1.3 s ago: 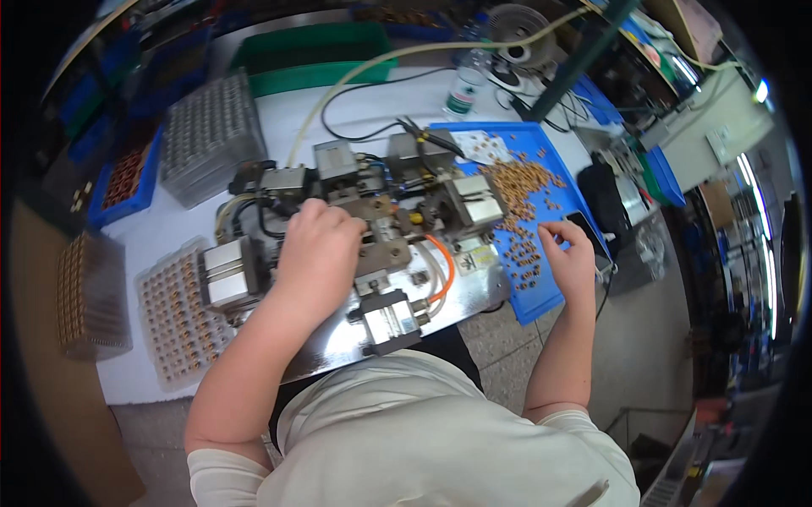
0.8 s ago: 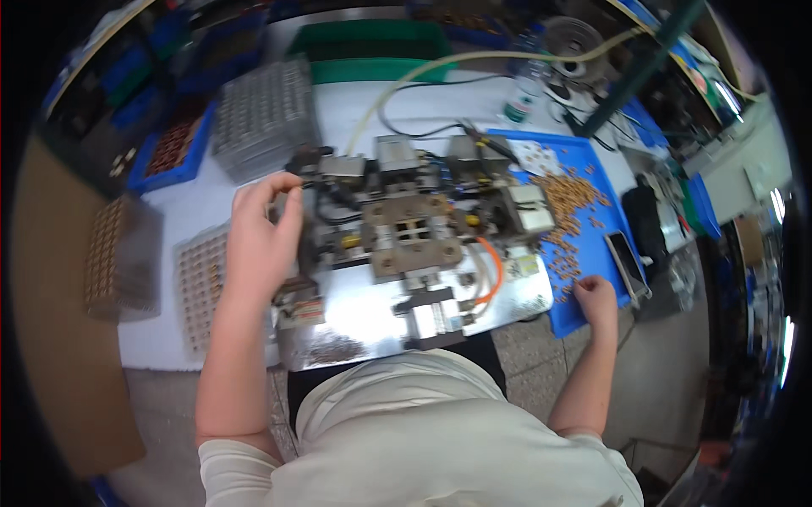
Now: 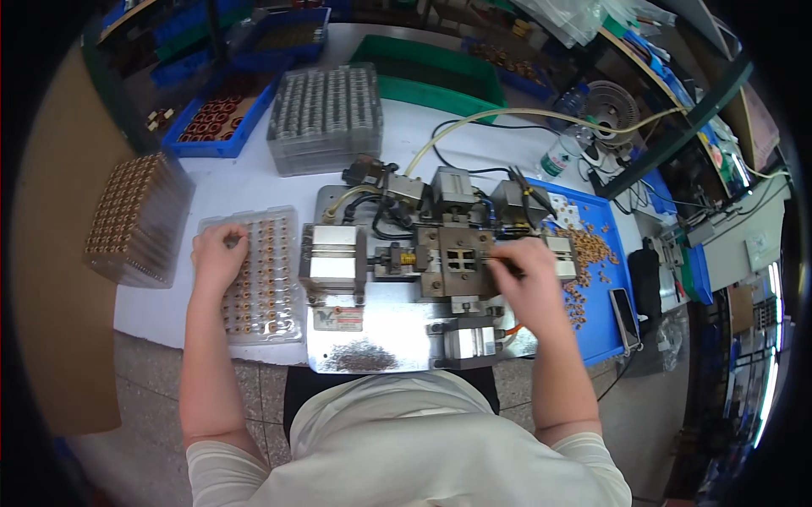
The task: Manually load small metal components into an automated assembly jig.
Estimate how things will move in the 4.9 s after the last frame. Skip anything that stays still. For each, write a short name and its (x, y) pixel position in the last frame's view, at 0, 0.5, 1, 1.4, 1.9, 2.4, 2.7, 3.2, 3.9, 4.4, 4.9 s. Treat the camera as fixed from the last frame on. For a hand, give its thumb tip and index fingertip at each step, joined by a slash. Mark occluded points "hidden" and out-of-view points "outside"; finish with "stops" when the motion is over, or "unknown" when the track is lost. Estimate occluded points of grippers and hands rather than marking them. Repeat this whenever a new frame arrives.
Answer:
small brass component: (488, 257) (459, 259) (461, 258) (463, 260) (362, 221) (271, 188) (240, 224) hidden hidden hidden hidden
small brass component: hidden hidden hidden hidden hidden hidden (606, 301) (487, 257) (467, 260) (460, 259) hidden
left hand: (242, 240)/(241, 238) (231, 310)/(230, 298) (225, 309)/(224, 297) (422, 253)/(431, 244) (465, 257)/(470, 247) (270, 197)/(272, 192) (239, 229)/(242, 227) (243, 240)/(242, 235) (244, 315)/(246, 303) (292, 276)/(302, 260) (453, 261)/(458, 256)
right hand: (499, 266)/(498, 255) (471, 263)/(469, 259) (470, 262)/(467, 258) (487, 262)/(484, 252) (598, 320)/(599, 319) (593, 329)/(601, 323) (601, 306)/(605, 302) (497, 263)/(498, 253) (473, 262)/(471, 257) (471, 263)/(467, 257) (608, 293)/(608, 289)

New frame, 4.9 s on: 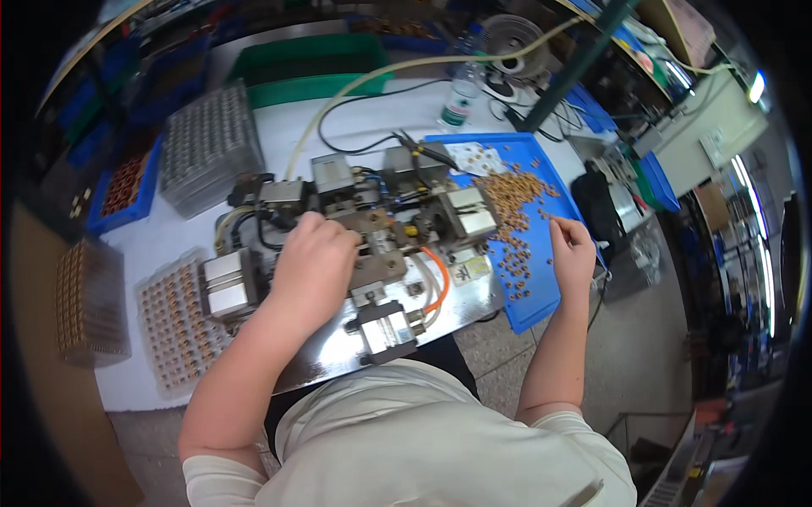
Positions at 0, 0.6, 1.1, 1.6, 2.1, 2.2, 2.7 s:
small brass component: hidden hidden hidden hidden (485, 206) (418, 223) (367, 245)
left hand: (351, 252)/(355, 245) (361, 247)/(361, 244) (340, 236)/(341, 229) (167, 273)/(171, 271) (175, 275)/(176, 271) (171, 280)/(172, 275) (198, 357)/(192, 344)
right hand: (550, 232)/(549, 227) (555, 258)/(559, 259) (565, 252)/(567, 247) (576, 237)/(579, 231) (485, 215)/(484, 203) (431, 227)/(428, 218) (378, 245)/(373, 240)

